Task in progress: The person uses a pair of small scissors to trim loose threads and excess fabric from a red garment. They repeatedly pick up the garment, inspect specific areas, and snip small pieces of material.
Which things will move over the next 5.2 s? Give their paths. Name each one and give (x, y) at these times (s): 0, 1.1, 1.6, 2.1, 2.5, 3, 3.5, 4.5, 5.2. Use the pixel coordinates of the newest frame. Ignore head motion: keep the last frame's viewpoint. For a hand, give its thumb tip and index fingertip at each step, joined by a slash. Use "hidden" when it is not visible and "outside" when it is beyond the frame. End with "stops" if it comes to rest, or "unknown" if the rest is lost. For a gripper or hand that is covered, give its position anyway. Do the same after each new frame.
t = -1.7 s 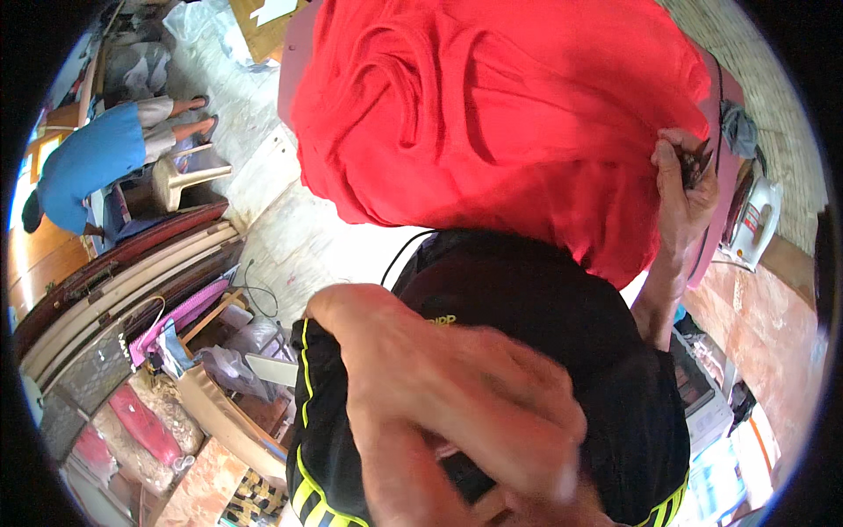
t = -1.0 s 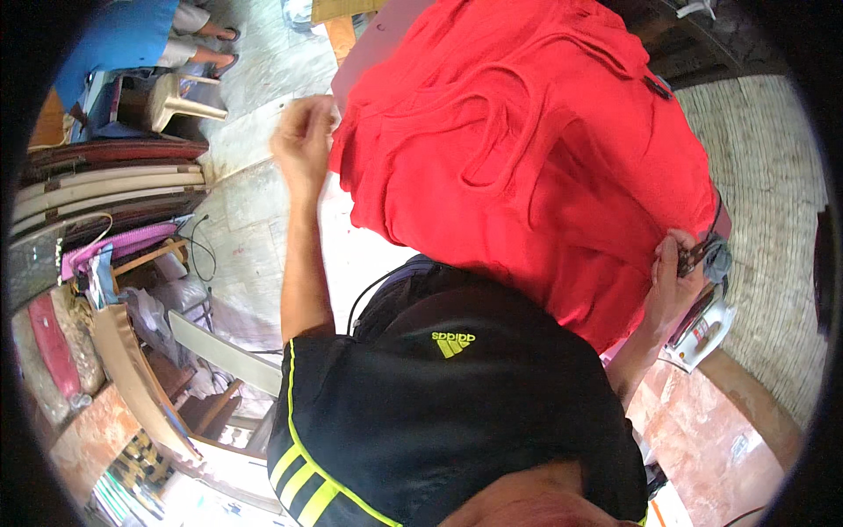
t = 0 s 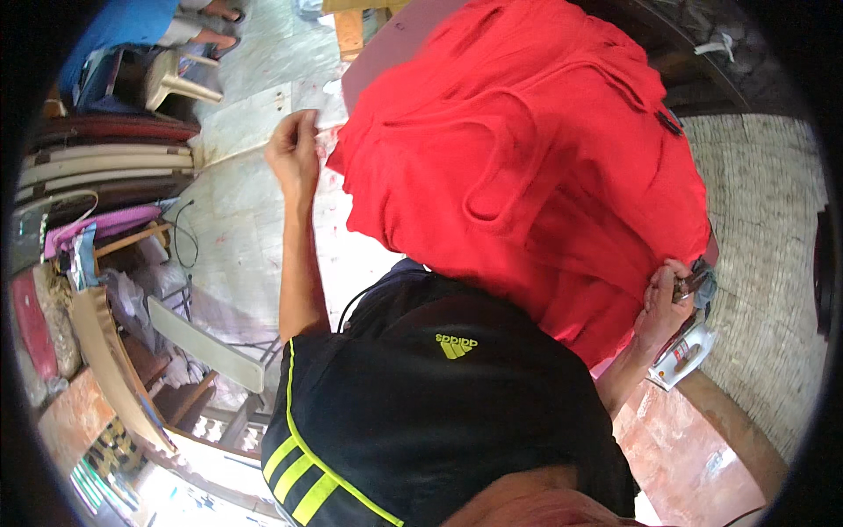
red garment: (527, 169) (616, 223) (591, 189) (586, 163) (591, 168) (622, 203) (615, 214) (620, 230) (607, 204)
small metal thread scissors: (689, 283) (665, 349) (692, 169) (683, 149) (699, 172) (718, 241) (697, 239) (636, 311) (620, 290)
left hand: (323, 116)/(326, 115) (423, 157)/(413, 133) (602, 47)/(613, 38) (581, 17)/(587, 6) (571, 3)/outside (667, 118)/(676, 110) (688, 178)/(688, 163) (579, 282)/(610, 292) (600, 241)/(600, 243)
right hand: (666, 269)/(668, 262) (646, 332)/(659, 327) (688, 157)/(683, 162) (673, 137)/(680, 133) (689, 157)/(691, 152) (714, 225)/(710, 221) (692, 227)/(700, 222) (623, 307)/(647, 283) (618, 297)/(620, 291)

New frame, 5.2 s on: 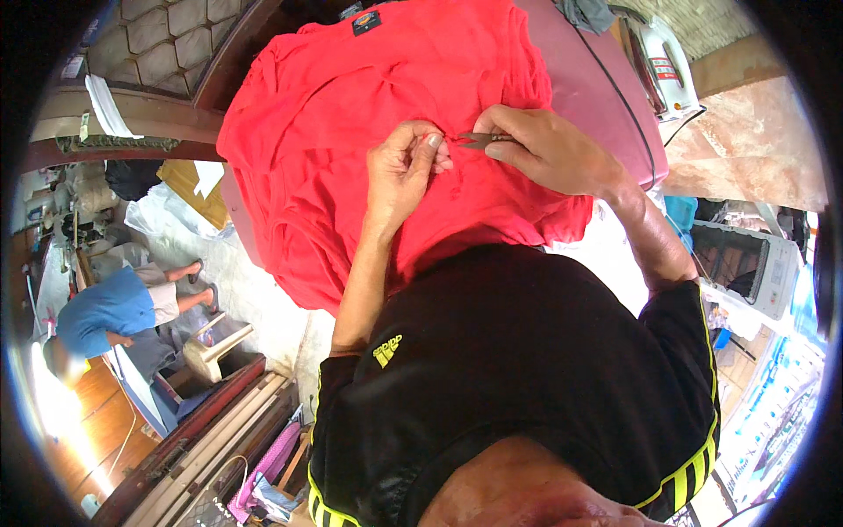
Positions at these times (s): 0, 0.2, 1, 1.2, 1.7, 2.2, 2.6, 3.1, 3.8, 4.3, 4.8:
red garment: (389, 125) (386, 124) (385, 133) (386, 135) (386, 132) (393, 134) (390, 145) (395, 145) (392, 156) stops
small metal thread scissors: (487, 138) (474, 139) (495, 148) (491, 143) (470, 147) (478, 145) (491, 141) (496, 139) (458, 168) (444, 178) (448, 172)
left hand: (436, 137)/(442, 136) (440, 137)/(444, 140) (454, 200)/(436, 163) (457, 170)/(454, 153) (436, 154)/(433, 153) (404, 189)/(401, 187) (456, 186)/(436, 175) (446, 188)/(441, 171) (433, 190)/(428, 185) (430, 194)/(427, 189) (418, 197)/(408, 180)
right hand: (491, 146)/(493, 136) (481, 148)/(485, 134) (490, 159)/(484, 143) (484, 155)/(477, 140) (477, 158)/(480, 140) (483, 162)/(480, 139) (487, 151)/(476, 127) (491, 151)/(479, 131) (465, 184)/(461, 161) (457, 187)/(459, 166) (458, 178)/(452, 161)

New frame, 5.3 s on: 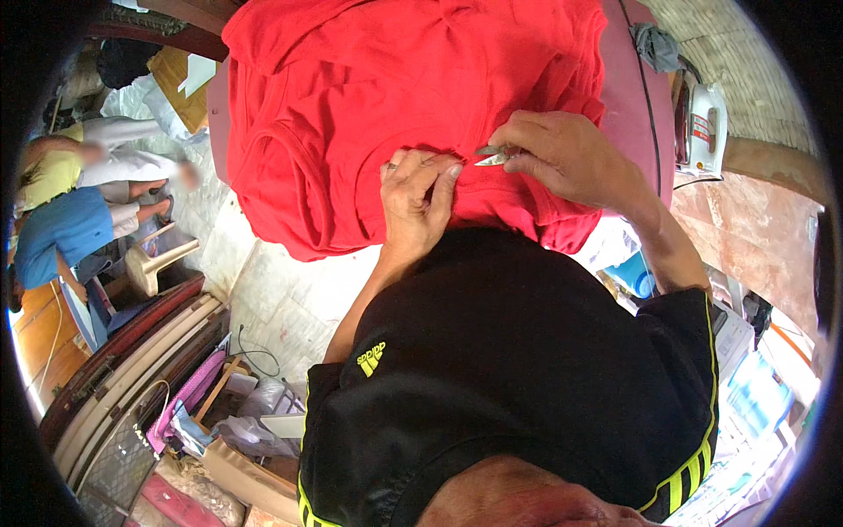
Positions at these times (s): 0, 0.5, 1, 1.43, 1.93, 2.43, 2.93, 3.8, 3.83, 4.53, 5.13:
red garment: (419, 103) (417, 104) (417, 106) (420, 110) (418, 84) (424, 77) (435, 78) (417, 84) (417, 84) (421, 77) (418, 74)
small metal thread scissors: (497, 154) (473, 163) (475, 167) (518, 153) (495, 104) (522, 121) (529, 102) (489, 117) (488, 118) (507, 97) (497, 104)
left hand: (457, 170)/(454, 168) (451, 179)/(451, 174) (450, 179)/(449, 177) (409, 234)/(402, 205) (476, 150)/(480, 125) (463, 115)/(471, 103) (452, 107)/(456, 107) (435, 111)/(439, 116) (429, 115)/(431, 120) (483, 121)/(475, 107) (445, 95)/(445, 102)
right hand: (508, 168)/(505, 147) (490, 166)/(490, 160) (491, 166)/(490, 160) (524, 160)/(504, 135) (502, 126)/(478, 107) (541, 120)/(518, 106) (528, 119)/(530, 96) (496, 129)/(503, 110) (498, 131)/(503, 111) (513, 105)/(512, 91) (504, 117)/(503, 97)

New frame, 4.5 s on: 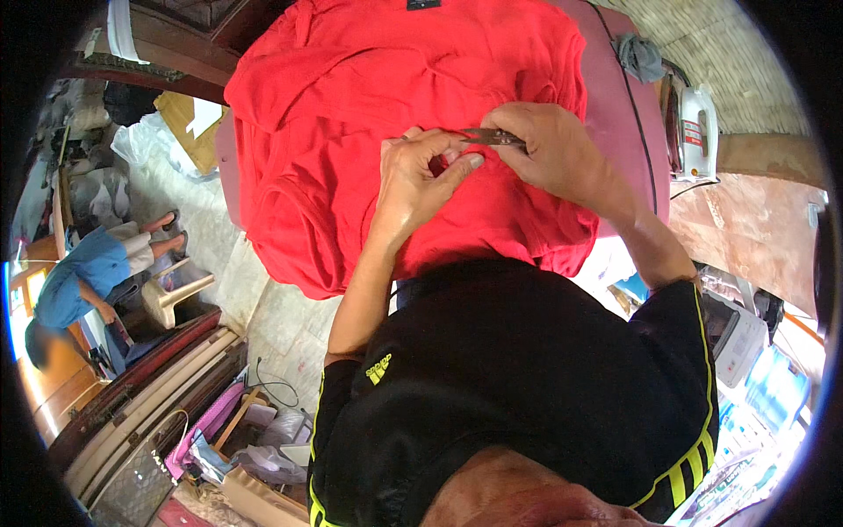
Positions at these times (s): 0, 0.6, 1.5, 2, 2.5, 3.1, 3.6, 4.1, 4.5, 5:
red garment: (411, 125) (408, 122) (402, 121) (408, 126) (411, 123) (407, 121) (406, 126) (410, 126) (417, 114) (435, 110)
small metal thread scissors: (491, 137) (483, 145) (462, 151) (485, 130) (486, 149) (485, 117) (473, 136) (476, 142) (492, 113) (537, 142)
left hand: (473, 162)/(465, 148) (435, 139)/(436, 146) (421, 136)/(428, 141) (389, 280)/(382, 251) (449, 148)/(459, 152) (460, 151)/(461, 137) (464, 156)/(468, 144) (461, 161)/(460, 147) (457, 148)/(442, 106) (463, 141)/(468, 131)
right hand: (497, 145)/(496, 131) (491, 157)/(488, 136) (469, 160)/(476, 142) (476, 144)/(461, 118) (477, 160)/(461, 139) (469, 131)/(472, 118) (482, 148)/(481, 131) (491, 151)/(487, 134) (495, 133)/(472, 113) (552, 138)/(536, 123)

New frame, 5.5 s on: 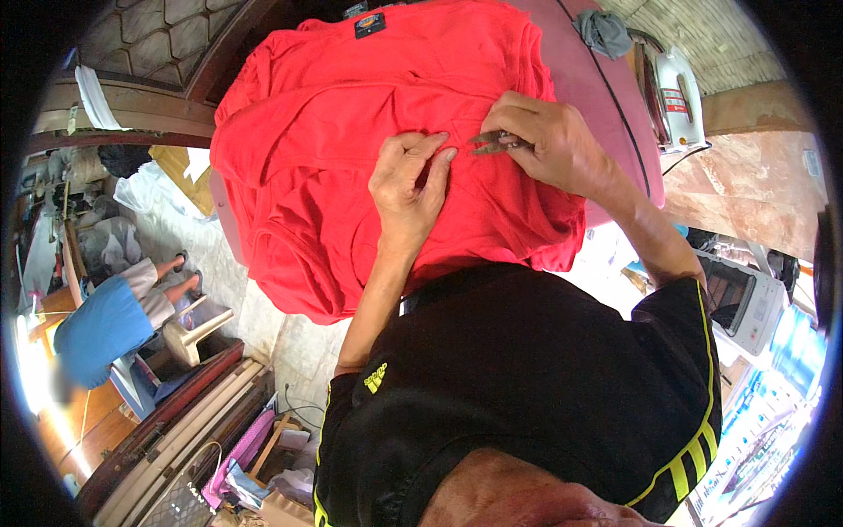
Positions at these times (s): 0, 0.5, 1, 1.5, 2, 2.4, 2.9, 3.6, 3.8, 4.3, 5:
red garment: (395, 136) (395, 135) (392, 137) (392, 137) (393, 140) (391, 141) (392, 142) (385, 143) (384, 144) (383, 146) (388, 120)
small metal thread scissors: (497, 141) (497, 124) (472, 134) (483, 140) (496, 125) (500, 124) (506, 122) (514, 123) (515, 121) (519, 121) (462, 101)
left hand: (446, 151)/(440, 137) (452, 137)/(452, 129) (434, 142)/(433, 136) (390, 171)/(390, 168) (413, 175)/(413, 160) (412, 149)/(413, 149) (428, 177)/(417, 166) (459, 235)/(453, 229) (393, 167)/(383, 166) (390, 292)/(376, 292) (438, 126)/(440, 118)
right hand: (505, 139)/(493, 128) (495, 139)/(494, 117) (480, 147)/(487, 128) (492, 149)/(490, 130) (489, 140)/(486, 121) (489, 135)/(488, 119) (490, 135)/(487, 116) (499, 137)/(489, 116) (500, 136)/(491, 115) (499, 140)/(491, 117) (460, 114)/(452, 97)

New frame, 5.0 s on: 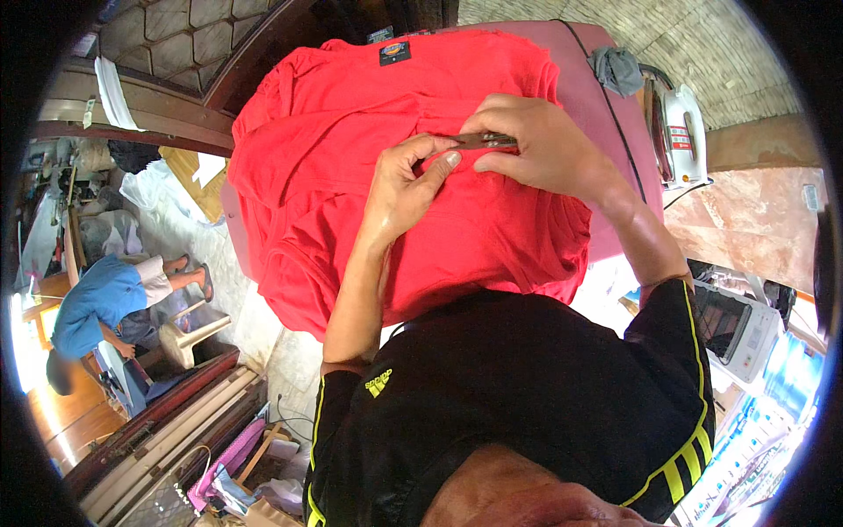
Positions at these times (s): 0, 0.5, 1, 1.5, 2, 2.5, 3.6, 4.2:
red garment: (408, 152) (408, 157) (407, 159) (409, 161) (405, 161) (410, 165) (410, 163) (418, 166)
small metal thread scissors: (482, 140) (510, 112) (485, 143) (486, 137) (478, 132) (481, 106) (460, 139) (517, 185)
left hand: (455, 161)/(458, 152) (466, 163)/(466, 152) (466, 166)/(464, 155) (465, 166)/(463, 153) (455, 151)/(462, 142) (452, 150)/(455, 142) (462, 162)/(458, 154) (436, 205)/(446, 197)
right hand: (480, 152)/(472, 134) (484, 127)/(483, 124) (493, 148)/(488, 140) (490, 143)/(483, 133) (488, 146)/(480, 119) (476, 118)/(473, 101) (479, 151)/(475, 131) (522, 175)/(512, 163)

